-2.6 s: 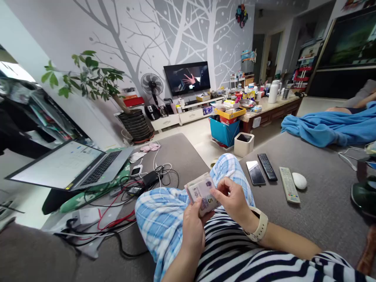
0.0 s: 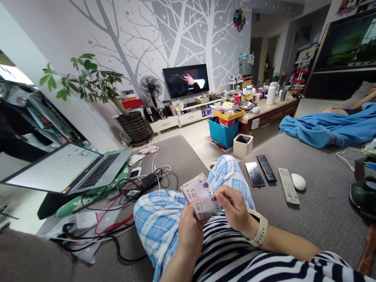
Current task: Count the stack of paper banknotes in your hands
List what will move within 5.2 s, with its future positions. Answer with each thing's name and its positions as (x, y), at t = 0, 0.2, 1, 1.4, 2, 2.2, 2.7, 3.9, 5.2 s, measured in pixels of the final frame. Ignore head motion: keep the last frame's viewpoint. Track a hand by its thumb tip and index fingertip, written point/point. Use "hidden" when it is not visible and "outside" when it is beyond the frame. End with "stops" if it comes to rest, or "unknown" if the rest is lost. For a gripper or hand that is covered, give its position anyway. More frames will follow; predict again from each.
stack of paper banknotes: (200, 197) (200, 198) (204, 206) stops
left hand: (198, 198)/(201, 198) (201, 201)/(202, 199) (201, 198)/(202, 198) (205, 200)/(202, 190) (200, 196)/(204, 192) (198, 197)/(202, 191) (199, 198)/(203, 199) (201, 198)/(205, 200) (203, 197)/(202, 188)
right hand: (218, 195)/(215, 203) (219, 197)/(214, 201) (215, 194)/(220, 203) (214, 190)/(220, 196) (217, 187)/(219, 197) (216, 189)/(218, 199) (215, 190)/(216, 199) (218, 193)/(219, 205) (212, 188)/(217, 188)

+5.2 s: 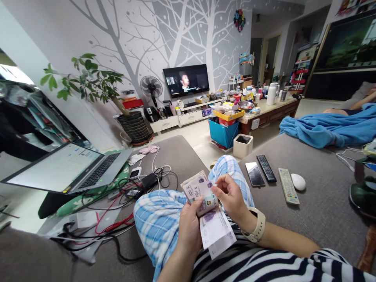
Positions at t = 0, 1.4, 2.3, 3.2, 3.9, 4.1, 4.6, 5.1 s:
stack of paper banknotes: (205, 206) (205, 207) (205, 207) (204, 207) (205, 206) (205, 206) (198, 177) (187, 153)
left hand: (203, 196)/(201, 188) (199, 197)/(203, 193) (200, 199)/(203, 198) (197, 196)/(202, 196) (200, 197)/(201, 194) (199, 195)/(201, 195) (194, 172)/(196, 170) (184, 149)/(185, 148)
right hand: (212, 188)/(216, 188) (215, 190)/(215, 198) (214, 192)/(214, 199) (216, 192)/(216, 203) (213, 187)/(216, 194) (214, 187)/(217, 195) (205, 163)/(207, 169) (191, 146)/(193, 149)

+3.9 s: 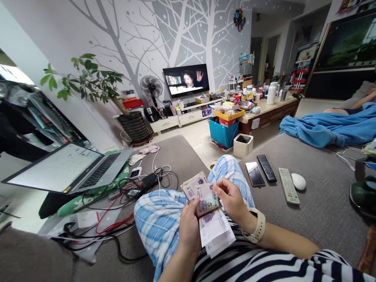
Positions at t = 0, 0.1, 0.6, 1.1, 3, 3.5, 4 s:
stack of paper banknotes: (205, 206) (205, 206) (199, 176) (187, 153) hidden hidden (164, 151)
black cable: (170, 179) (170, 179) (170, 179) (170, 179) hidden hidden (166, 161)
left hand: (200, 196)/(202, 194) (199, 195)/(202, 195) (194, 172)/(197, 170) (184, 149)/(186, 148) unknown
right hand: (214, 187)/(217, 194) (214, 187)/(217, 195) (205, 163)/(207, 169) (191, 145)/(194, 149) unknown

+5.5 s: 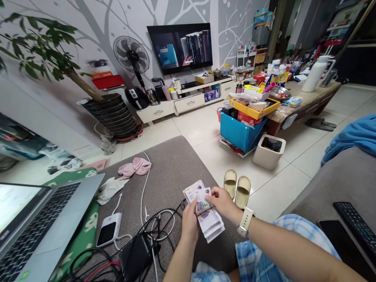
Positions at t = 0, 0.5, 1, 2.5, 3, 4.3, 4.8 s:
stack of paper banknotes: (203, 207) (200, 212) (201, 213) (200, 215) (202, 216) (226, 221) (227, 221)
left hand: (198, 199)/(200, 194) (197, 207)/(199, 202) (196, 208)/(200, 203) (196, 207)/(200, 205) (199, 208)/(200, 203) unknown
right hand: (205, 197)/(210, 200) (204, 202)/(206, 207) (205, 200)/(208, 208) (203, 204)/(207, 211) (205, 207)/(211, 205) (229, 204)/(235, 207) (232, 205)/(235, 208)

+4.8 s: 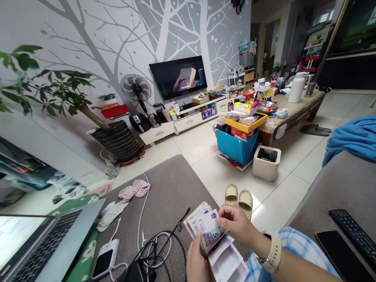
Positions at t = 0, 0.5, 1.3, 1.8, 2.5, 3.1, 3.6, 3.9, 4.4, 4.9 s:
stack of paper banknotes: (211, 237) (211, 237) (211, 239) (212, 234) (213, 235) (212, 234) (195, 228) (191, 233) stops
left hand: (201, 230)/(206, 231) (202, 231)/(207, 227) (204, 231)/(211, 233) (206, 229)/(210, 228) (211, 229)/(209, 223) (204, 224)/(207, 220) (191, 222)/(195, 217) (185, 226)/(189, 221) (188, 227)/(192, 224) (189, 227)/(193, 225)
right hand: (215, 220)/(220, 224) (215, 217)/(218, 223) (216, 218)/(219, 226) (218, 212)/(220, 225) (216, 212)/(223, 219) (217, 213)/(222, 219) (194, 211)/(198, 216) (195, 216)/(201, 223) stops

